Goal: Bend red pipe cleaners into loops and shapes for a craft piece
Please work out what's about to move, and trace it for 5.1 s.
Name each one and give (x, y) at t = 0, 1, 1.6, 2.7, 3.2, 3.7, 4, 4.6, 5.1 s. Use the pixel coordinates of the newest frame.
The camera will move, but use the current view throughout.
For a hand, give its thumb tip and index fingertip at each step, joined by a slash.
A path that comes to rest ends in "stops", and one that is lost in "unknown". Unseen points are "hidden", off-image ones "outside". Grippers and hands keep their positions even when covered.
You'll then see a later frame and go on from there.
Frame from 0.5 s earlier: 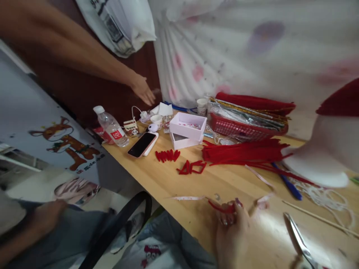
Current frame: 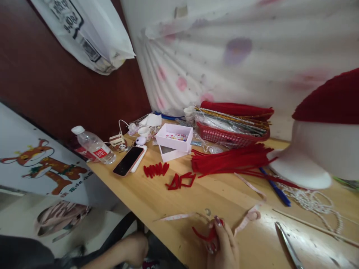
short bent red pipe cleaner: (209, 236) (194, 222) (189, 224) (191, 217) (166, 189) (168, 188) (167, 185) (166, 187) (161, 188)
long red pipe cleaner: hidden hidden hidden hidden hidden hidden hidden (263, 174) (209, 190)
pale pink measuring tape: (238, 226) (238, 226) (238, 226) (238, 226) (207, 217) (222, 232) stops
left hand: (144, 258)/(145, 259) (185, 227)/(188, 233) (183, 227)/(184, 235) (176, 224)/(178, 235) (161, 191)/(166, 193) (165, 190)/(169, 188) (163, 190)/(169, 189) (160, 188)/(166, 186) (182, 202)/(191, 201)
right hand: (214, 221)/(211, 227) (196, 209)/(194, 224) (192, 209)/(191, 226) (181, 210)/(183, 226) (195, 210)/(204, 213) (228, 177)/(225, 167) (229, 171)/(227, 166) (235, 171)/(232, 168) (214, 193)/(211, 189)

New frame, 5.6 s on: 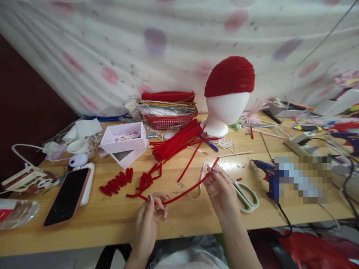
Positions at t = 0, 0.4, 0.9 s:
long red pipe cleaner: (191, 188) (177, 224) (176, 231)
pale pink measuring tape: (199, 193) (179, 192) (177, 206)
left hand: (152, 197)/(161, 207) (149, 187)/(157, 184) (167, 190)/(175, 183)
right hand: (212, 171)/(212, 169) (186, 191)/(185, 192) (173, 198)/(171, 203)

